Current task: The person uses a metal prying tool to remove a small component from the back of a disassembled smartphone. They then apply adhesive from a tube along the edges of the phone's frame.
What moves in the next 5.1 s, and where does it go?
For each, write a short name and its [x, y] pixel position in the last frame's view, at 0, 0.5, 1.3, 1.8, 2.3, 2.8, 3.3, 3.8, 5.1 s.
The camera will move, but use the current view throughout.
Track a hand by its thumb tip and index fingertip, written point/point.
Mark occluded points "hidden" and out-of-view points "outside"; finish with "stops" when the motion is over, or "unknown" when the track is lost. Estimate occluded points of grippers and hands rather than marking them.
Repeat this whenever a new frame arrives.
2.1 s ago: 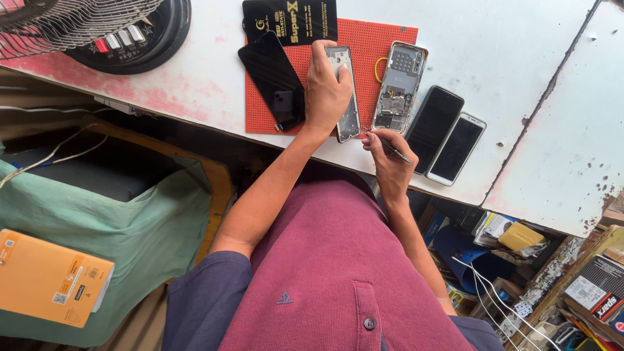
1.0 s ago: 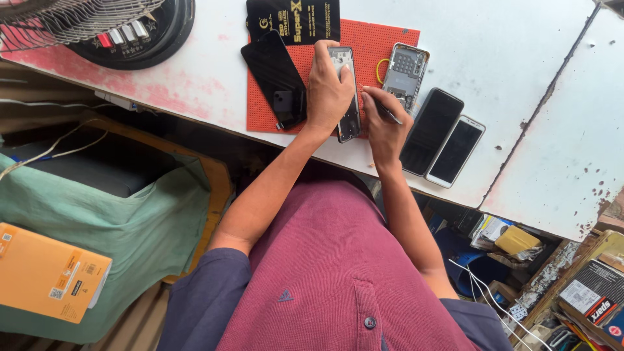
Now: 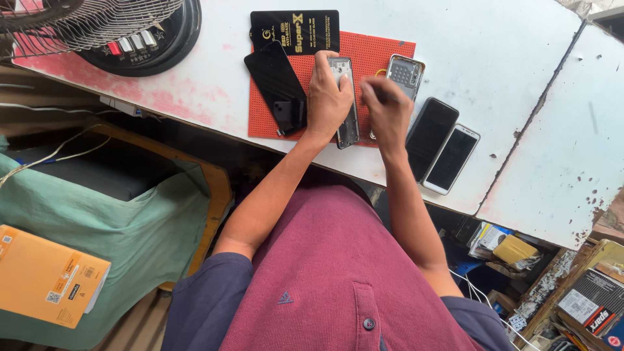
black metal tweezers: [378, 94] [380, 76] [384, 71] [383, 64] [387, 93] [381, 78] [383, 85] [387, 99] [385, 98]
right hand: [364, 88]/[364, 84] [364, 71]/[364, 66] [362, 61]/[361, 53] [363, 61]/[361, 55] [363, 74]/[360, 70] [363, 81]/[362, 74] [371, 80]/[369, 75] [362, 83]/[360, 79] [368, 100]/[367, 96]

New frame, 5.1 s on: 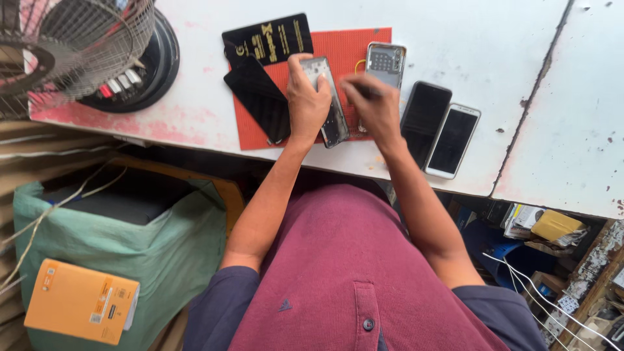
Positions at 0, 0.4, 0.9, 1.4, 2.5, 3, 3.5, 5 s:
grey and black phone frame: [327, 102] [324, 103] [323, 104] [322, 103] [323, 102] [322, 102] [322, 101] [325, 193]
black metal tweezers: [363, 89] [363, 107] [368, 141] [365, 128] [353, 63] [360, 95] [362, 99] [375, 193]
left hand: [320, 76]/[308, 57] [317, 76]/[305, 59] [316, 78]/[304, 62] [315, 76]/[303, 60] [318, 75]/[302, 59] [318, 75]/[302, 59] [317, 74]/[301, 58] [326, 163]/[319, 142]
right hand: [346, 95]/[345, 90] [350, 116]/[349, 110] [352, 128]/[349, 122] [342, 104]/[340, 97] [330, 59]/[328, 57] [335, 79]/[334, 76] [341, 95]/[342, 91] [357, 191]/[352, 186]

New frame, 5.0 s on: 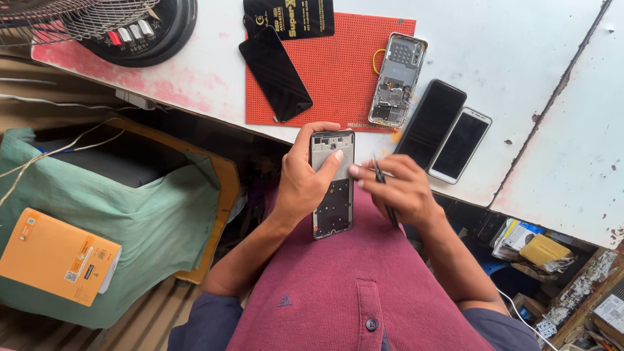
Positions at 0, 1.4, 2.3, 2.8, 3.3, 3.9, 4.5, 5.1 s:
grey and black phone frame: [332, 183] [330, 179] [316, 167] [328, 178] [335, 192] [325, 191] [332, 206] [335, 208]
black metal tweezers: [384, 191] [399, 235] [390, 206] [389, 167] [402, 130] [394, 152] [383, 177] [384, 177]
left hand: [338, 153]/[335, 129] [334, 147]/[328, 124] [315, 135]/[304, 112] [331, 145]/[324, 122] [339, 157]/[332, 131] [320, 157]/[318, 134] [333, 176]/[325, 152] [337, 178]/[330, 154]
right hand: [365, 187]/[361, 180] [378, 229]/[367, 222] [371, 203]/[362, 203] [372, 164]/[364, 157] [382, 104]/[380, 86] [364, 107]/[370, 107] [363, 174]/[368, 162] [360, 171]/[364, 160]

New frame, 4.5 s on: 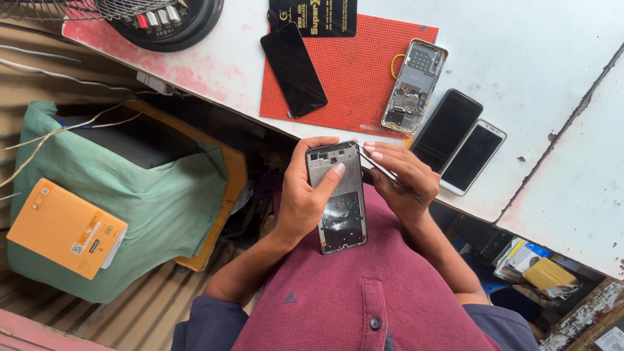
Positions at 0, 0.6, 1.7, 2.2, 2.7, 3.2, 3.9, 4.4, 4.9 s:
grey and black phone frame: [337, 197] [340, 198] [349, 202] stops
black metal tweezers: [390, 175] [391, 175] [371, 143] [486, 115] [393, 151] [402, 164] [395, 163] [407, 169] [381, 163]
left hand: [342, 168]/[336, 143] [345, 169]/[341, 146] [358, 169]/[354, 146] [351, 166]/[347, 142] [345, 169]/[346, 148] [346, 169]/[347, 149] [350, 169]/[352, 149] stops
right hand: [370, 170]/[377, 158] [368, 167]/[373, 155] [366, 172]/[367, 160] [455, 120]/[471, 122] [391, 155]/[397, 144] [386, 162]/[390, 157] [384, 163]/[387, 158] [390, 160]/[394, 158] [375, 171]/[383, 164]

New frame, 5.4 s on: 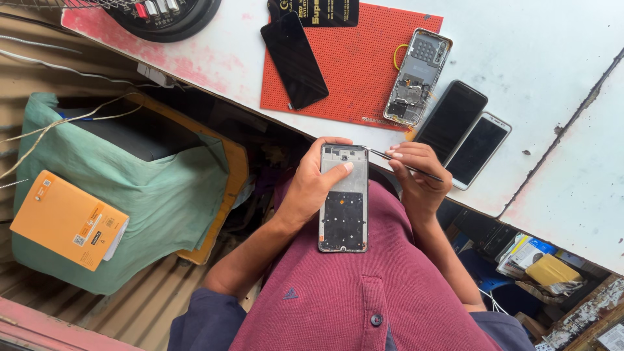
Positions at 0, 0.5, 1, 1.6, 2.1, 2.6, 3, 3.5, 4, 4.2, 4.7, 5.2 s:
grey and black phone frame: [343, 198] [345, 198] [345, 200] [347, 201] [346, 201] [348, 204] [355, 200] [356, 202] [355, 200] [360, 197] [368, 198] [369, 200]
black metal tweezers: [406, 165] [395, 161] [409, 165] [379, 158] [384, 165] [384, 170] [391, 154] [376, 170] [401, 151] [392, 160] [392, 168] [400, 170]
left hand: [349, 166]/[350, 145] [351, 166]/[351, 147] [352, 167]/[351, 147] [355, 170]/[357, 149] [356, 171]/[358, 150] [360, 172]/[365, 150] [366, 178]/[375, 144] [370, 177]/[375, 145] [363, 177]/[372, 135] [366, 170]/[371, 124] [369, 179]/[376, 122] [377, 182]/[383, 131]
right hand: [384, 161]/[392, 156] [385, 157]/[391, 153] [394, 154]/[397, 151] [367, 159]/[372, 157] [358, 163]/[364, 155] [369, 166]/[373, 159] [371, 148]/[369, 136] [373, 158]/[371, 146] [373, 149]/[378, 137] [369, 154]/[370, 139] [367, 165]/[367, 152] [378, 167]/[375, 153]

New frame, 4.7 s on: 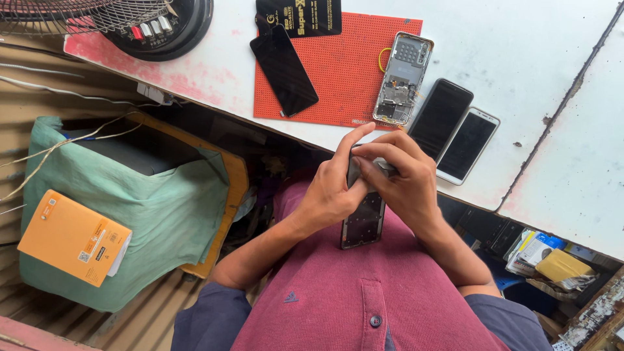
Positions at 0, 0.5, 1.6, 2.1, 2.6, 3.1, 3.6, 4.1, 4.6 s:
grey and black phone frame: [365, 197] [366, 199] [372, 217] [318, 172] [297, 138] [321, 107] [309, 119] [300, 110] [300, 110]
black metal tweezers: [386, 166] [394, 168] [476, 168] [405, 107] [351, 60] stops
left hand: [364, 178]/[367, 122] [371, 180]/[374, 130] [372, 208]/[381, 152] [322, 153]/[311, 113] [292, 133]/[263, 109] [328, 140]/[315, 130] [277, 145]/[279, 145] outside outside
right hand: [361, 165]/[361, 151] [372, 165]/[368, 152] [443, 155]/[437, 151] [377, 113]/[376, 78] [330, 133]/[326, 108] [361, 102]/[369, 66] [352, 98]/[361, 65] [380, 88]/[383, 73] [388, 88]/[391, 75]

